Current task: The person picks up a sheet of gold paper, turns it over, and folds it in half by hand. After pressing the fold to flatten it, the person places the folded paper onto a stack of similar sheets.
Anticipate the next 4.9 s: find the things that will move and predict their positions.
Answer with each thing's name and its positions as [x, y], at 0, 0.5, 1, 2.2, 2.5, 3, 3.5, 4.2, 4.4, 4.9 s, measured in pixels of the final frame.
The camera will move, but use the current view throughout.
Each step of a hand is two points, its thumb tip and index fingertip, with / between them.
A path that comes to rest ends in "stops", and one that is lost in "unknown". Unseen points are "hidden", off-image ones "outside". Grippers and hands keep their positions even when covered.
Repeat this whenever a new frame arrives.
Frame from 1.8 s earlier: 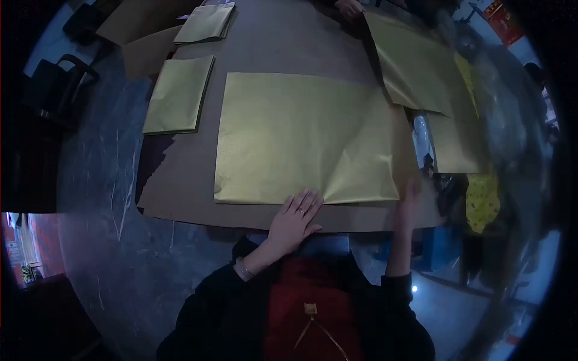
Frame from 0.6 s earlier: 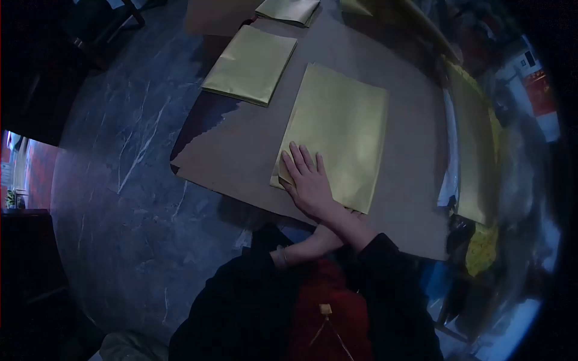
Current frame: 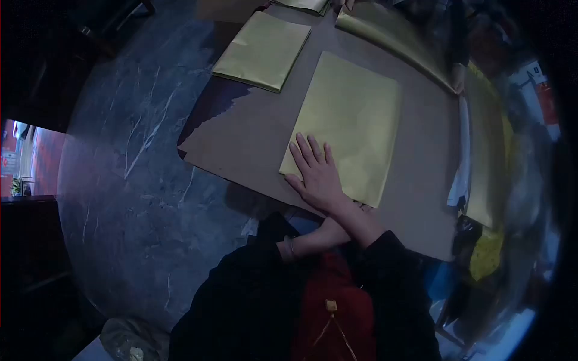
left hand: [355, 223]/[364, 205] [365, 225]/[371, 209] [365, 226]/[373, 206] [287, 184]/[289, 172] [286, 184]/[290, 173] [286, 184]/[290, 171] [292, 185]/[294, 170] [293, 185]/[295, 169] [292, 185]/[294, 169] [348, 205]/[353, 191]
right hand: [287, 177]/[293, 145] [287, 178]/[293, 145] [287, 178]/[292, 146] [291, 178]/[296, 144] [290, 177]/[296, 144] [290, 177]/[296, 145] [307, 169]/[314, 140] [356, 175]/[367, 152] [362, 178]/[373, 155] [359, 177]/[367, 156]

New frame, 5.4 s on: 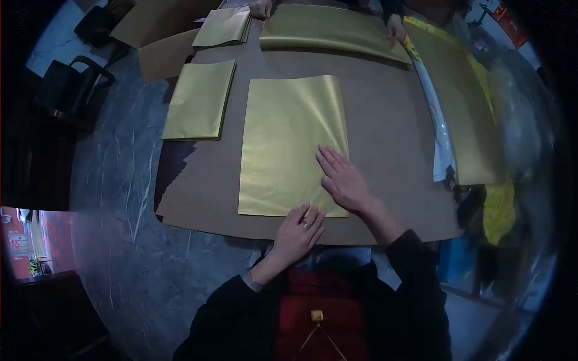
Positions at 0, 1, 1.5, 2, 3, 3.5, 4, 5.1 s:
gold paper sheet: [294, 144] [296, 140] [297, 143] [296, 144] [295, 147] [299, 147] [298, 147] [302, 196]
left hand: [322, 229]/[323, 213] [320, 230]/[324, 214] [320, 231]/[326, 214] [322, 230]/[326, 213] [274, 229]/[252, 207] [273, 229]/[260, 206] [264, 218]/[267, 204] [270, 275]/[277, 268]
right hand: [323, 178]/[320, 153] [321, 99]/[313, 79] [319, 111]/[314, 89] [326, 212]/[314, 186] [314, 225]/[307, 198] [330, 244]/[329, 216] [355, 216]/[343, 203] [350, 229]/[338, 209]

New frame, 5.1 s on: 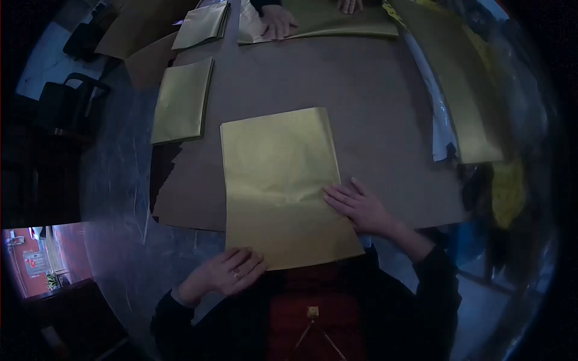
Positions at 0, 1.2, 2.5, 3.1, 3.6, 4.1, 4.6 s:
gold paper sheet: [284, 187] [273, 154] [276, 145] [276, 147] [275, 151] [280, 143] [288, 144]
left hand: [252, 269]/[259, 262] [228, 187]/[219, 180] [318, 144]/[316, 117] [319, 143]/[317, 116] [319, 141]/[316, 114] [318, 141]/[322, 118] [318, 141]/[323, 117]
right hand: [341, 218]/[326, 197] [330, 157]/[327, 145] [331, 161]/[328, 142] [334, 163]/[328, 141] [331, 161]/[326, 138] [331, 162]/[328, 141] [344, 176]/[345, 161]

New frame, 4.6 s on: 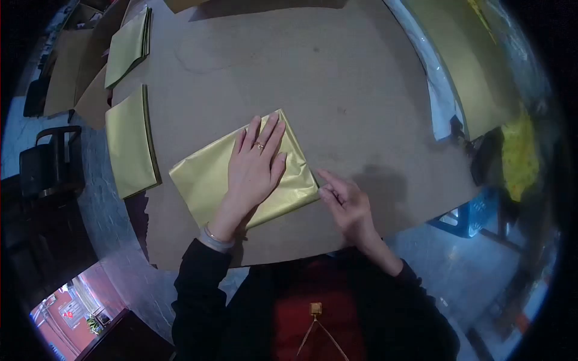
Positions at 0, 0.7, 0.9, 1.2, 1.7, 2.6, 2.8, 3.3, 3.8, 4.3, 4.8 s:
gold paper sheet: [246, 173] [241, 183] [240, 186] [237, 186] [234, 181] [237, 183] [238, 183] [233, 185] [235, 185] [233, 183] [239, 183]
left hand: [283, 155]/[281, 123] [287, 152]/[278, 123] [286, 153]/[278, 122] [284, 153]/[275, 122] [279, 156]/[268, 128] [195, 181]/[174, 161] [195, 181]/[175, 160] [196, 182]/[172, 163] [191, 183]/[168, 166] [280, 170]/[259, 146] [217, 200]/[193, 187]
right hand: [324, 193]/[321, 172] [316, 207]/[315, 198] [319, 214]/[315, 204] [302, 156]/[292, 128] [288, 151]/[279, 122] [290, 151]/[280, 123] [287, 148]/[279, 124] [263, 155]/[262, 122] [280, 157]/[277, 129] stops

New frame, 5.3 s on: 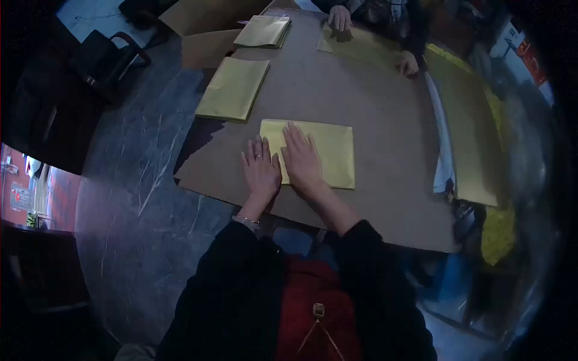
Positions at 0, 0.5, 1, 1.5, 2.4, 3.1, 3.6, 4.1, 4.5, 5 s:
gold paper sheet: [307, 153] [307, 151] [308, 152] [299, 155] [234, 90] [233, 88] [235, 88] [237, 85] [274, 77] [274, 77]
left hand: [275, 157]/[263, 138] [273, 156]/[262, 139] [265, 163]/[246, 148] [320, 179]/[317, 177] [205, 94]/[203, 93] [205, 93]/[202, 91] [204, 93]/[202, 90] [213, 85]/[212, 79] [362, 184]/[373, 178] [400, 224]/[411, 223]
right hand: [284, 152]/[284, 130] [331, 151]/[338, 131] [376, 141]/[372, 135] [342, 140]/[349, 141] [367, 185]/[366, 183] [367, 184]/[366, 182] [366, 184]/[366, 182] [367, 183]/[366, 182] [329, 211]/[337, 178] [372, 213]/[379, 188]

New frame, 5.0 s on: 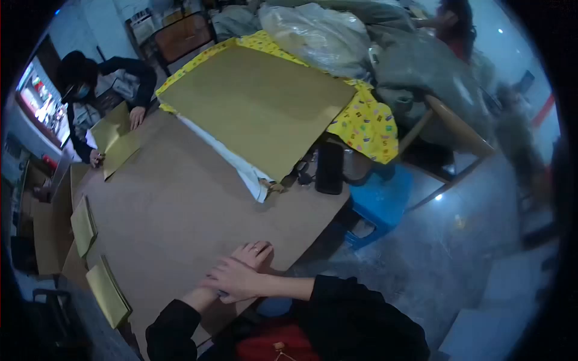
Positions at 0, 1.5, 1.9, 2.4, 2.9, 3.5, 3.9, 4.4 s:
left hand: [263, 262]/[271, 247] [251, 248]/[256, 231] [262, 267]/[268, 256] [252, 187]/[259, 169] [258, 178]/[263, 165] [260, 170]/[264, 162] [262, 158]/[260, 156] [263, 159]/[262, 158]
right hand: [223, 295]/[204, 281] [232, 275]/[213, 251] [247, 286]/[228, 269] [280, 192]/[276, 167] [286, 182]/[278, 172] [285, 168]/[282, 164] [285, 164]/[280, 147] [285, 169]/[284, 162]

